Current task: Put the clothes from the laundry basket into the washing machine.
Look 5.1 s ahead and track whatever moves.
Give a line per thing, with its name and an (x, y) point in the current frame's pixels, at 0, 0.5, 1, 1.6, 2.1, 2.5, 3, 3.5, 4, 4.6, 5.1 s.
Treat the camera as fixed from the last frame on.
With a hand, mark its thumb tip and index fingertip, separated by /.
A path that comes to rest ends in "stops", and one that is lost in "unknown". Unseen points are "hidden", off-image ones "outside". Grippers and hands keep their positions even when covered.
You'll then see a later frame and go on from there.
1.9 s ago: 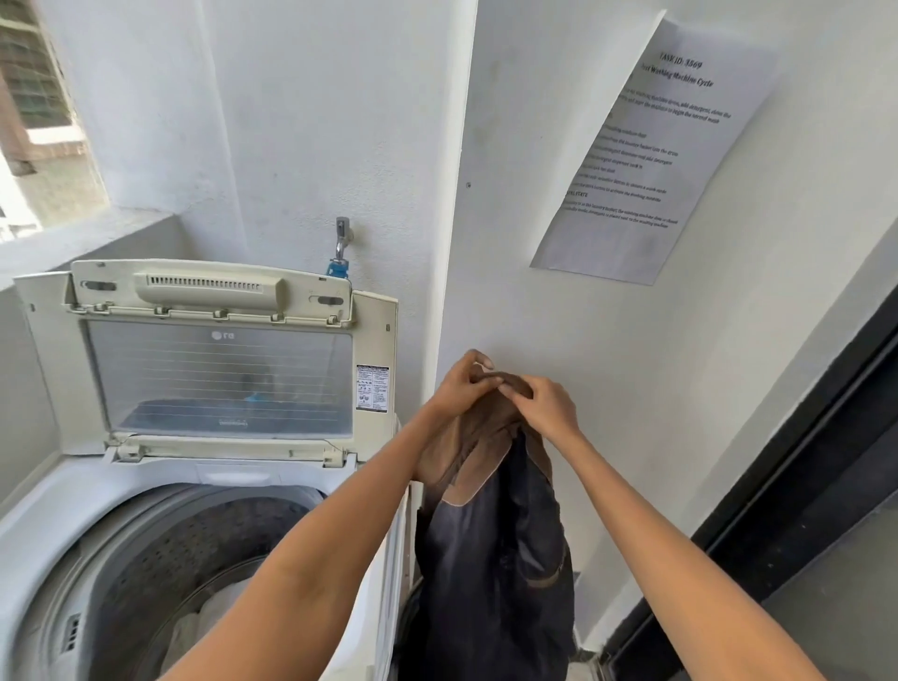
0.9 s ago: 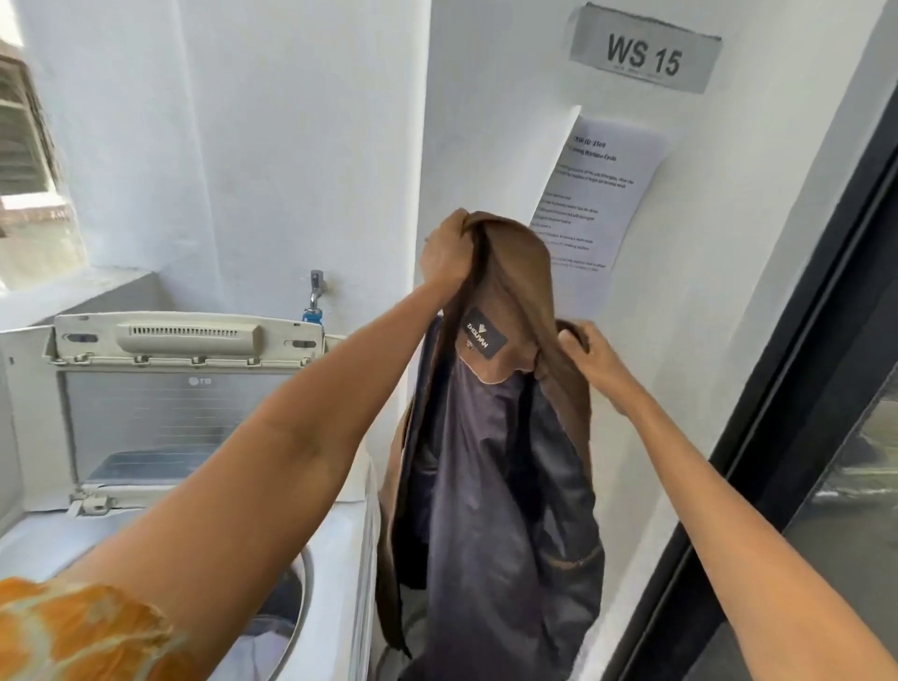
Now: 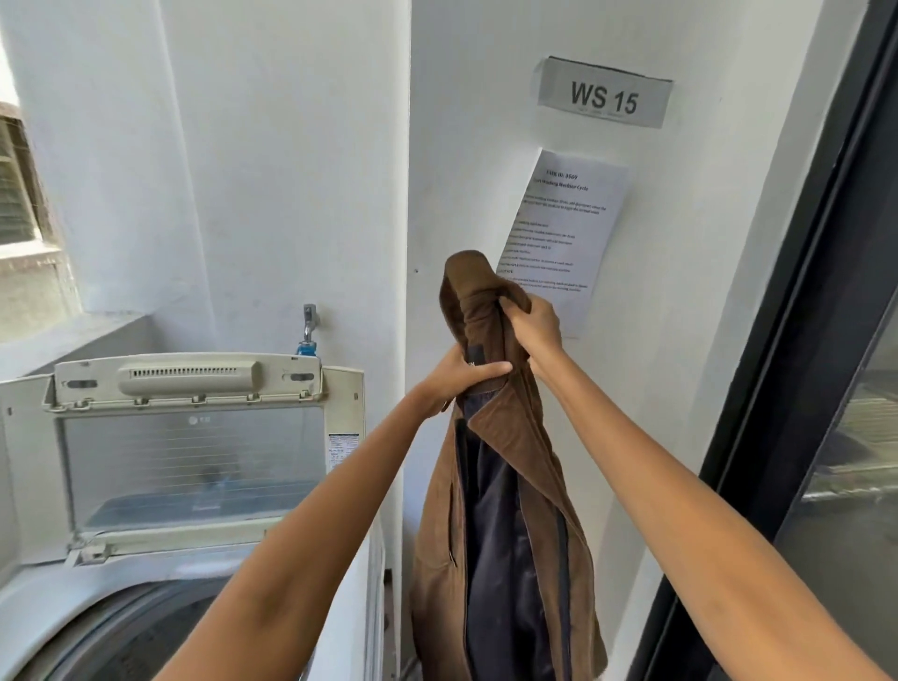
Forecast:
brown jacket with dark lining: (505, 506) (506, 479) (401, 446) (116, 380) (62, 493) (112, 558) (121, 608) (168, 599) outside outside outside
left hand: (510, 366)/(497, 350) (498, 314)/(478, 310) (347, 289)/(311, 286) (64, 170)/(48, 156) (42, 301)/(24, 291) (61, 406)/(38, 386) (98, 517)/(91, 478) (54, 496)/(42, 489) outside/(67, 656) (173, 674)/(181, 645) outside
right hand: (503, 295)/(500, 301) (505, 472)/(533, 406) (411, 371)/(423, 348) (181, 164)/(181, 137) (136, 292)/(173, 272) (162, 449)/(210, 424) (207, 516)/(275, 468) (259, 461)/(268, 433) (218, 664)/(205, 619) (170, 658)/(181, 611) outside

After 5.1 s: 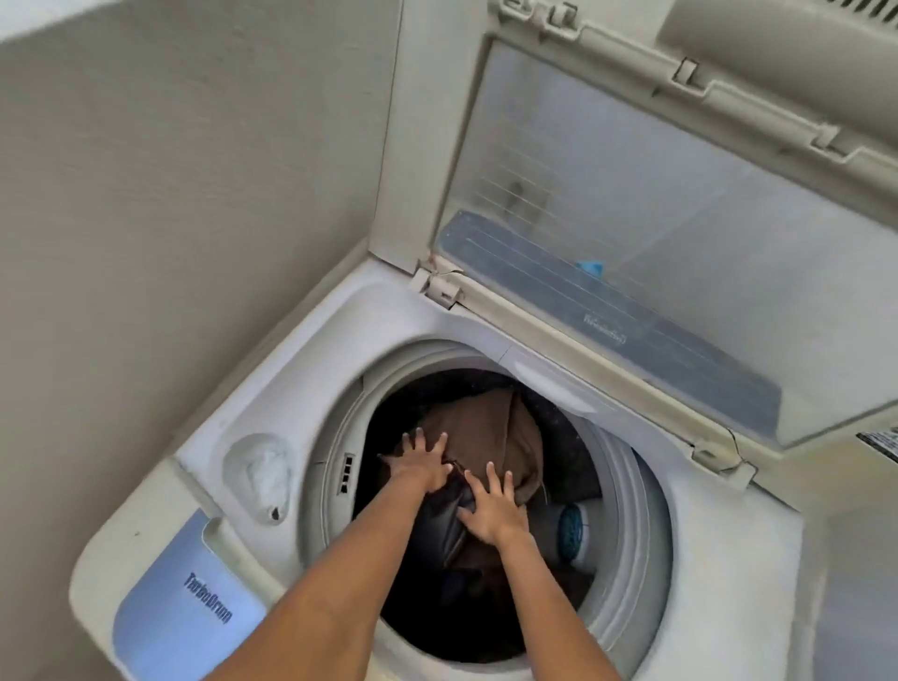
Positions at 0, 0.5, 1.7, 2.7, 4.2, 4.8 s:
black and white leaf-print garment: hidden hidden (584, 676) outside outside outside
left hand: (450, 465)/(442, 432) (596, 449)/(607, 443) (583, 667)/(577, 658) (723, 659)/(718, 666) outside outside
right hand: (458, 507)/(467, 469) (601, 484)/(599, 461) outside outside unknown

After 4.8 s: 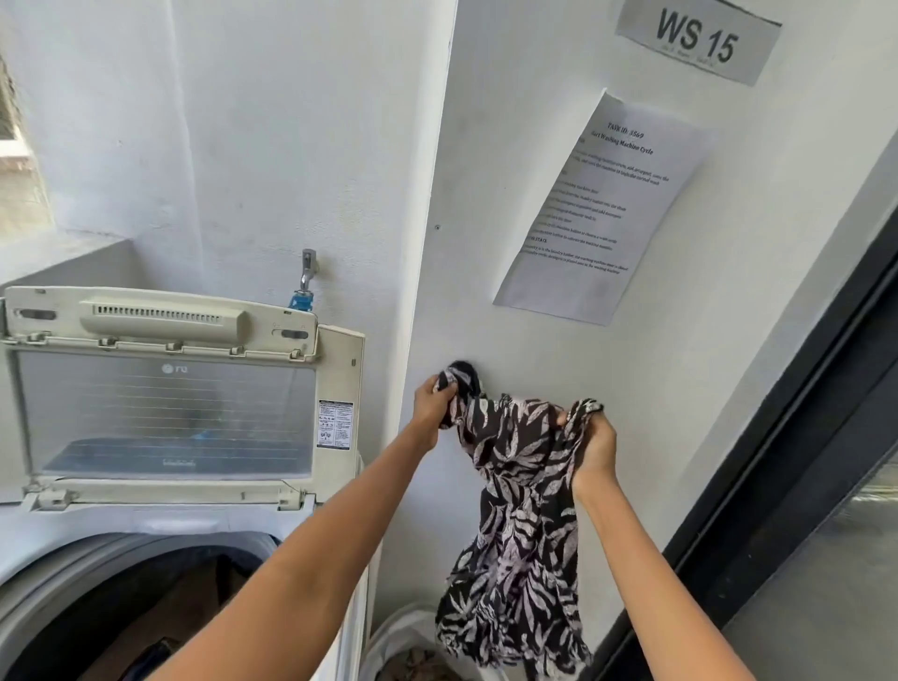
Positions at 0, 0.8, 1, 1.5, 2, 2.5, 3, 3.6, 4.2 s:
black and white leaf-print garment: (522, 520) (490, 432) (483, 465) (476, 534) (470, 534) (489, 491) (489, 454) (501, 473) (457, 406)
left hand: (456, 388)/(458, 382) (483, 459)/(484, 449) (488, 418)/(488, 418) (477, 431)/(494, 433) (446, 442)/(442, 448) (501, 381)/(518, 352) (482, 324)/(471, 325) (549, 325)/(528, 301) (476, 241)/(460, 229)
right hand: (576, 408)/(559, 421) (542, 364)/(540, 347) (536, 383)/(533, 371) (492, 487)/(502, 482) (521, 449)/(517, 445) (559, 423)/(533, 428) (574, 435)/(583, 436) (550, 290)/(547, 273) (458, 428)/(481, 403)

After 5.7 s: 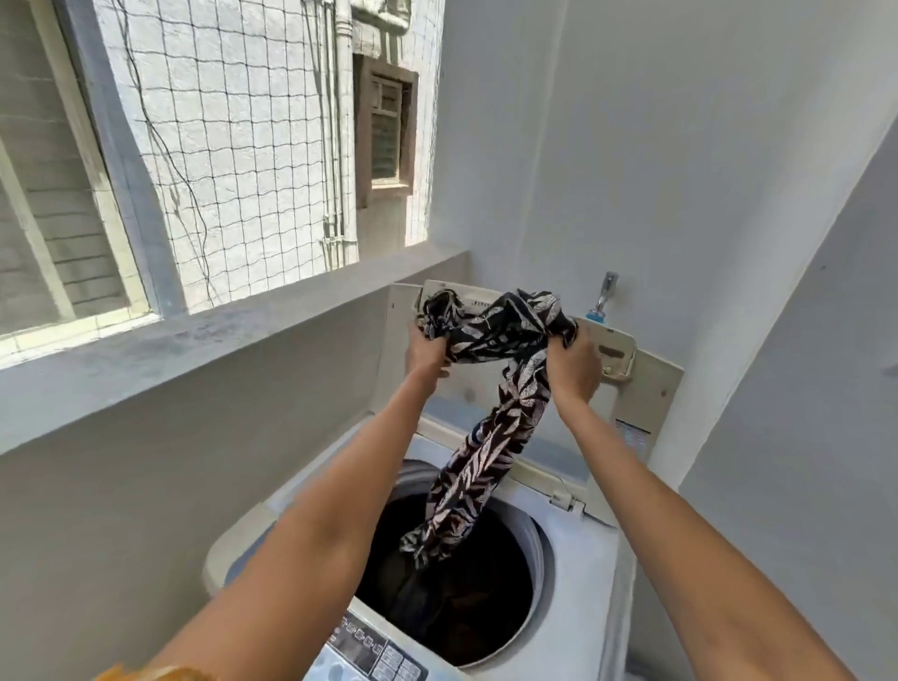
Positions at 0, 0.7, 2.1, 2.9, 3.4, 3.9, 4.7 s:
black and white leaf-print garment: (502, 393) (432, 512) (534, 586) stops
blue and grey striped polo shirt: hidden hidden outside outside outside outside (763, 641)
left hand: (448, 335)/(424, 319) (413, 494)/(420, 472) outside outside outside (710, 644)/(703, 634) (789, 519)/(833, 496)
right hand: (557, 331)/(560, 333) (485, 561)/(501, 537) outside outside outside outside (868, 596)/(860, 607)

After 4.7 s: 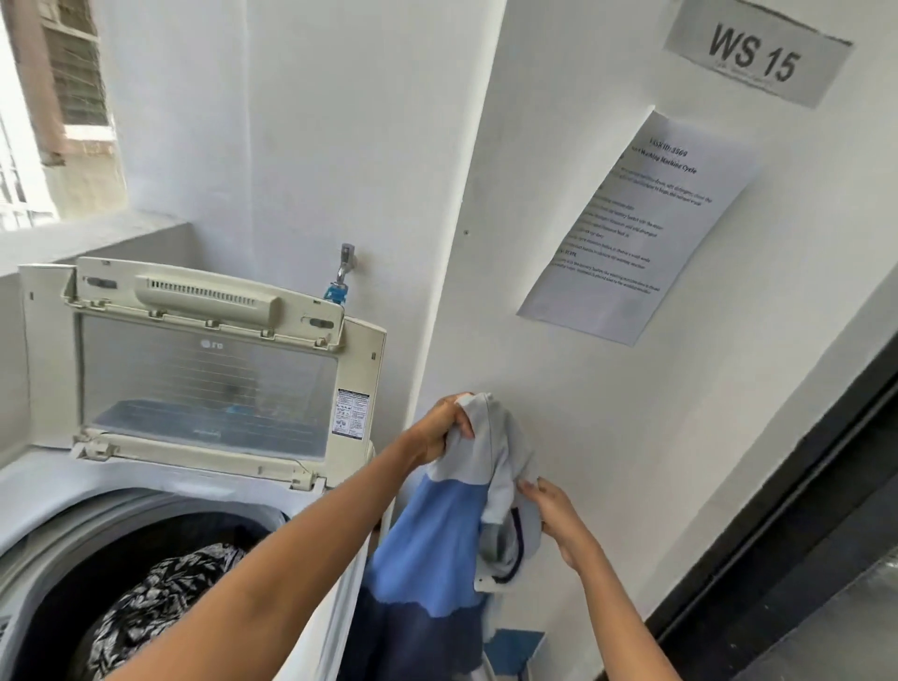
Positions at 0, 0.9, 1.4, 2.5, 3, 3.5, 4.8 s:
blue and grey striped polo shirt: (442, 548) (477, 535) (478, 520) (469, 511) (420, 477) (319, 385) (172, 529)
left hand: (462, 441)/(485, 415) (517, 388)/(514, 377) (475, 429)/(484, 399) (439, 332)/(452, 328) (438, 300)/(442, 319) (289, 204)/(309, 214) (41, 419)/(52, 415)
right hand: (514, 482)/(510, 491) (523, 460)/(540, 432) (549, 378)/(535, 378) (557, 391)/(547, 376) (448, 338)/(475, 300) (261, 368)/(258, 367) (264, 444)/(263, 431)

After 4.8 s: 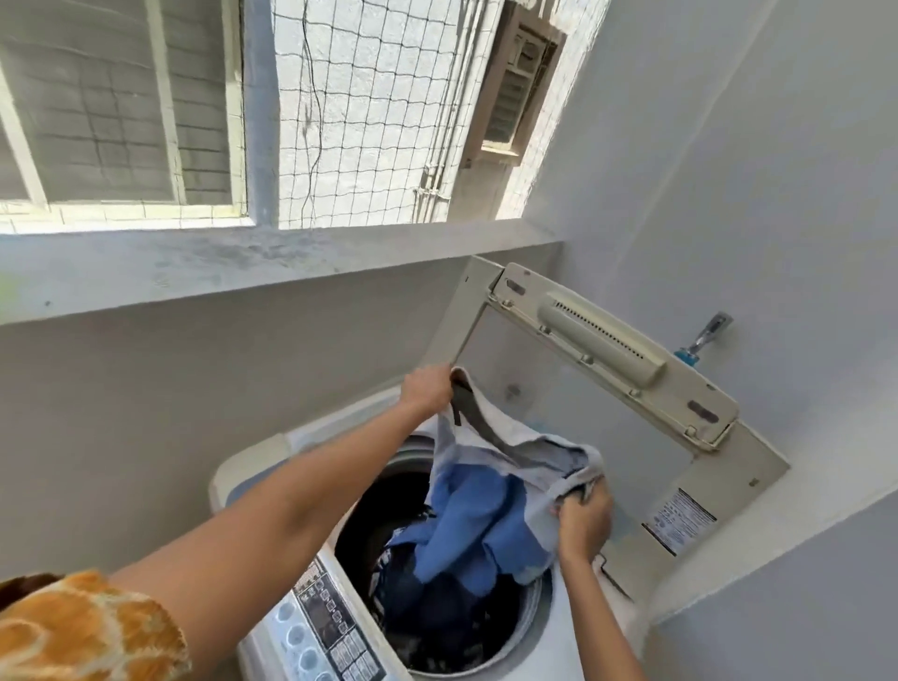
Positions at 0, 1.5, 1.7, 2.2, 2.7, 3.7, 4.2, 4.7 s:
blue and grey striped polo shirt: (477, 520) (457, 552) stops
left hand: (442, 379)/(445, 377) (670, 663)/(668, 655) outside outside outside (844, 657)/outside (843, 552)/(848, 577) outside
right hand: (576, 496)/(578, 481) (668, 664)/(669, 654) outside outside outside outside outside outside

